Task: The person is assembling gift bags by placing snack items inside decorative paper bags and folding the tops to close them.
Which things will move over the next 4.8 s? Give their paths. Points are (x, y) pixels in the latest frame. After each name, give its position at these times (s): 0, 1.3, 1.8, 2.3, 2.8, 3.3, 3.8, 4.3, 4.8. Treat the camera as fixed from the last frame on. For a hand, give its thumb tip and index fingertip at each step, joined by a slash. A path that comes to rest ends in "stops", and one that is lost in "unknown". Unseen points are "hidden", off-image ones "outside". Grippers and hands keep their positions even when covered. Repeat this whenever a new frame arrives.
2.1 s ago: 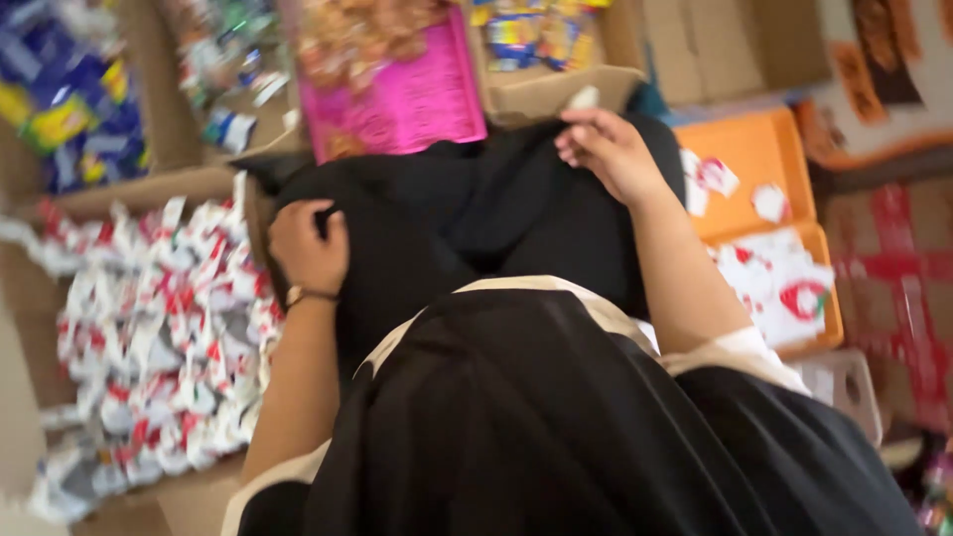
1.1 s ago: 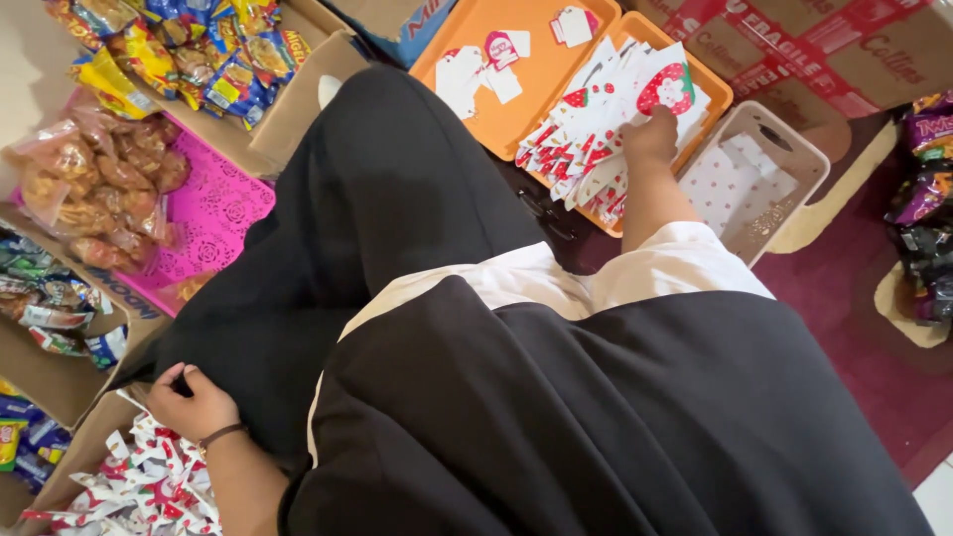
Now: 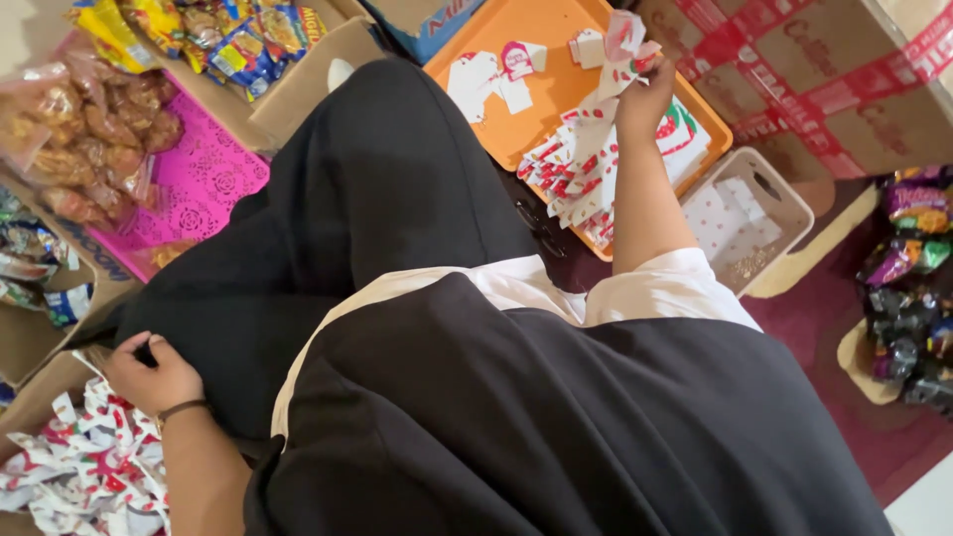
white strawberry-print gift bag: (622, 57) (208, 264) (143, 321) (135, 317) (203, 272) (113, 327) (179, 323) (186, 330) (51, 372)
left hand: (155, 341)/(146, 338) (154, 289)/(182, 276) (60, 341)/(69, 321) (54, 352)/(34, 368) (89, 343)/(55, 368) (189, 317)/(13, 315) (185, 329)/(106, 265) (181, 302)/(151, 262) (1, 357)/(12, 328)
right hand: (631, 72)/(640, 67) (312, 244)/(300, 232) (248, 313)/(255, 293) (254, 261)/(206, 228) (333, 232)/(299, 184) (184, 307)/(91, 279) (207, 323)/(155, 295) (225, 327)/(202, 302) (172, 260)/(144, 259)

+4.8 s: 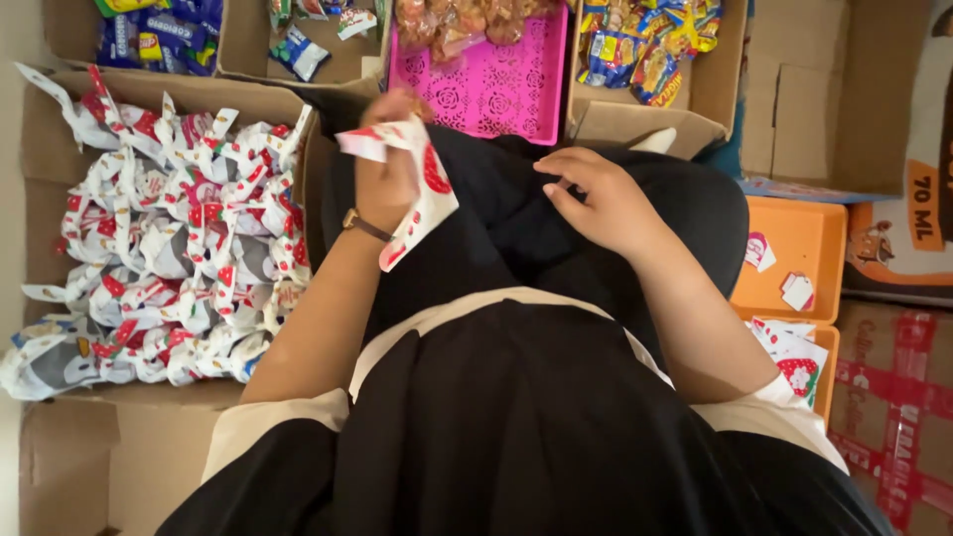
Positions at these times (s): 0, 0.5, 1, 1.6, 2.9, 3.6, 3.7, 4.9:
white strawberry-print gift bag: (417, 176) (397, 142) (391, 122) (395, 123) (459, 198) (462, 237) (459, 235) (453, 197)
clear packet of brown snacks: hidden hidden (447, 45) (459, 81) (479, 208) (456, 252) (451, 246) hidden
left hand: (393, 126)/(414, 115) (341, 108)/(338, 82) (351, 99)/(351, 77) (368, 97)/(355, 77) (448, 161)/(456, 142) (453, 213)/(477, 205) (453, 212)/(474, 202) (410, 167)/(431, 109)
right hand: (550, 189)/(535, 168) (484, 123)/(479, 117) (453, 68)/(455, 60) (469, 81)/(473, 72) (506, 228)/(516, 195) (505, 285)/(466, 253) (502, 272)/(462, 234) (481, 232)/(453, 211)

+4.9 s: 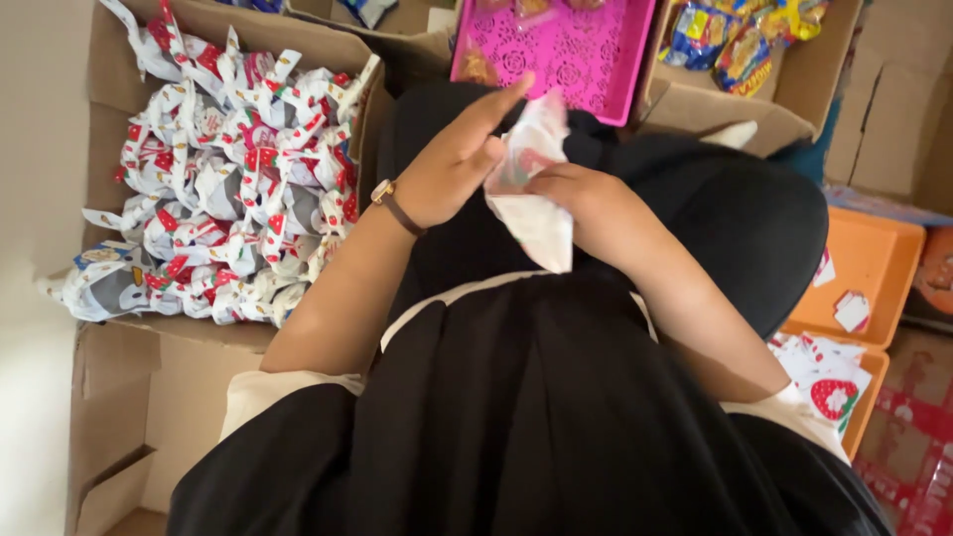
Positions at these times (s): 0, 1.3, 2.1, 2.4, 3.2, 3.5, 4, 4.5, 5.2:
white strawberry-print gift bag: (529, 179) (555, 77) (520, 167) (508, 206) (488, 186) (491, 194) (489, 200) (489, 204) (502, 198)
blue and white snack packet: (369, 9) outside (477, 143) (495, 161) (490, 166) hidden hidden hidden hidden
left hand: (502, 146)/(527, 84) outside (461, 189)/(477, 118) (478, 188)/(496, 141) (463, 171)/(423, 111) (467, 197)/(465, 120) (478, 188)/(490, 140) (505, 186)/(516, 135) (507, 192)/(523, 145)
right hand: (552, 219)/(527, 193) (561, 113)/(538, 77) (525, 179)/(509, 163) (525, 206)/(505, 193) (521, 210)/(497, 190) (529, 214)/(510, 198) (534, 223)/(495, 207) (521, 235)/(506, 217) (513, 227)/(494, 210)

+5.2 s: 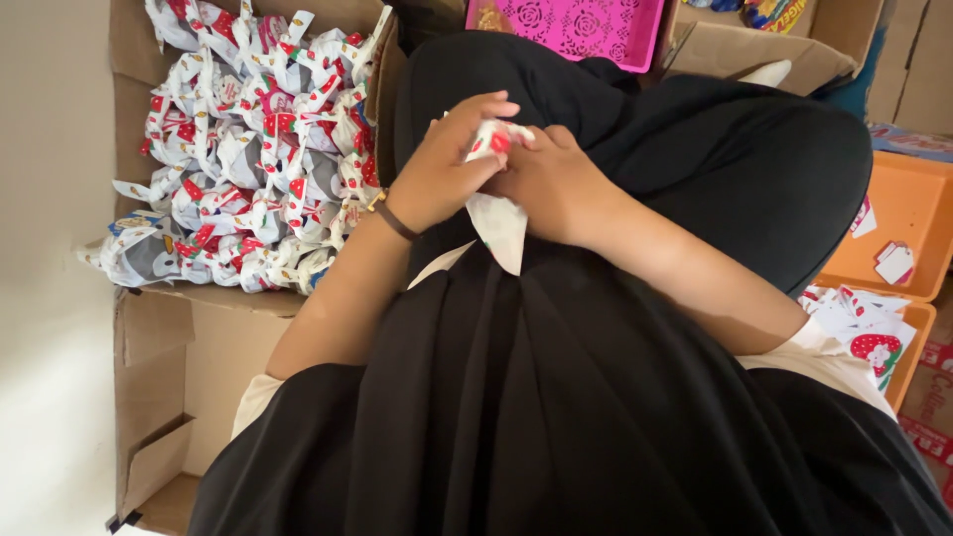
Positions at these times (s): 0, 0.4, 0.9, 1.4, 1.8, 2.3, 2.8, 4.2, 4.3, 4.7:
white strawberry-print gift bag: (494, 171) (483, 184) (480, 140) (549, 14) outside outside (505, 4) (515, 180) stops
blue and white snack packet: hidden hidden (459, 124) outside outside outside hidden hidden hidden hidden
dark blue Goriorio cookie packet: hidden hidden hidden hidden outside outside outside (476, 155) (478, 154) (478, 169)
left hand: (497, 164)/(512, 114) (484, 165)/(477, 140) (388, 85)/(429, 8) outside outside outside outside (441, 160)/(448, 157) (437, 152)/(451, 153) (448, 156)/(451, 165)
right hand: (507, 200)/(487, 184) (523, 197)/(499, 191) (514, 174)/(483, 148) (574, 63)/(564, 22) (557, 5)/outside (540, 22)/outside (546, 63)/(518, 21) (555, 189)/(513, 175) (564, 193)/(512, 184) (546, 192)/(521, 180)

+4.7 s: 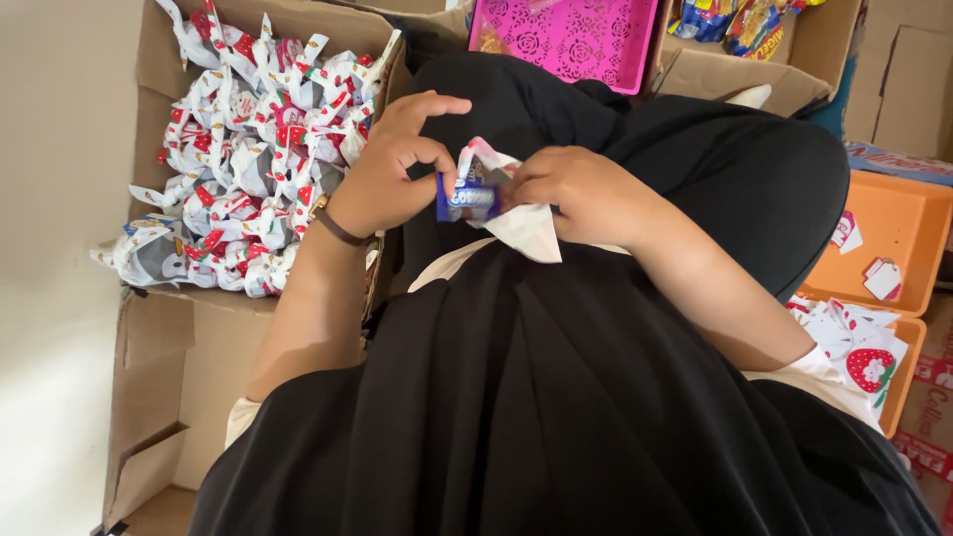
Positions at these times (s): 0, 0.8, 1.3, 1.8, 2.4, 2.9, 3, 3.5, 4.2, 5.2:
white strawberry-print gift bag: (503, 208) (499, 173) (503, 177) (500, 185) (524, 195) (520, 161) (523, 162) (505, 167) (548, 184) (641, 194)
dark blue Goriorio cookie packet: (469, 198) (498, 164) (516, 164) (510, 212) hidden hidden hidden (521, 163) hidden hidden
left hand: (441, 186)/(444, 194) (452, 178)/(432, 59) (501, 220)/(500, 151) (513, 236)/(502, 165) (512, 246)/(517, 177) (509, 211)/(499, 162) (515, 215)/(505, 160) (509, 205)/(499, 156) (544, 195)/(518, 127) (632, 216)/(645, 172)
right hand: (533, 219)/(510, 208) (533, 218)/(508, 187) (530, 196)/(519, 165) (530, 190)/(519, 175) (564, 174)/(555, 153) (596, 134)/(626, 59) (589, 145)/(588, 122) (635, 123)/(629, 45) (607, 125)/(593, 121) (915, 213)/(913, 204)

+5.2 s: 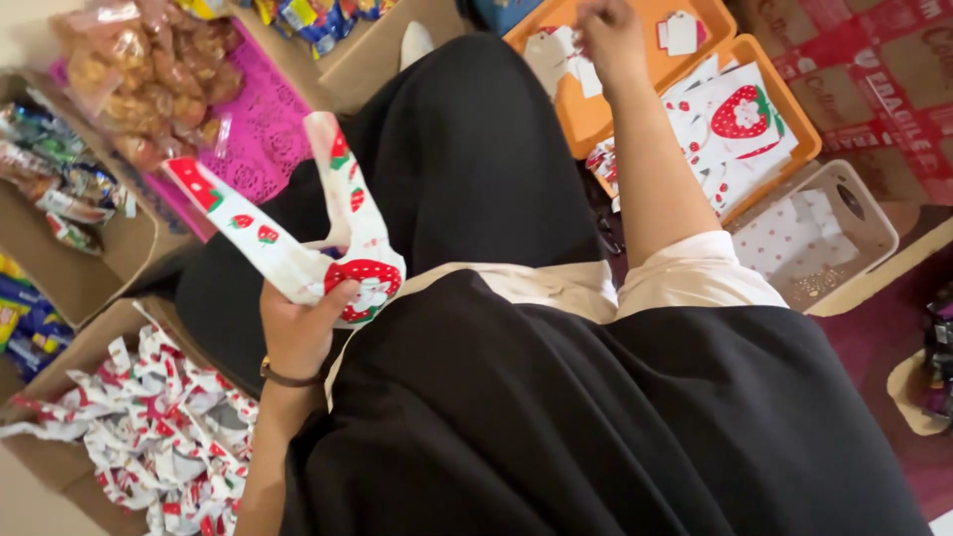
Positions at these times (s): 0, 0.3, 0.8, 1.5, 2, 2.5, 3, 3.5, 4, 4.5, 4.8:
white strawberry-print gift bag: (343, 268) (342, 233) (345, 220) (318, 248) (275, 306) (252, 324) (246, 349) (251, 354) (261, 359) (275, 350) (280, 358)
dark blue Goriorio cookie packet: hidden (326, 217) (329, 201) hidden hidden hidden hidden hidden hidden hidden (262, 351)
pink and white gift tag: (601, 42) (601, 42) (597, 40) (571, 21) (433, 67) (352, 186) (286, 196) (337, 252) (351, 279) hidden hidden
left hand: (353, 290)/(328, 251) (347, 251)/(321, 220) (352, 232)/(329, 204) (330, 261)/(304, 230) (295, 316)/(262, 285) (278, 347)/(242, 325) (284, 364)/(253, 333) (294, 367)/(262, 332) (308, 362)/(272, 323) (297, 365)/(263, 335) (295, 379)/(250, 325)
right hand: (589, 19)/(579, 14) (621, 57)/(622, 49) (595, 37)/(612, 14) outside (428, 47)/(411, 17) (322, 153)/(300, 133) (317, 222)/(260, 208) (310, 271)/(275, 272) (291, 299)/(234, 263) (283, 293)/(260, 276) (274, 285)/(237, 227)

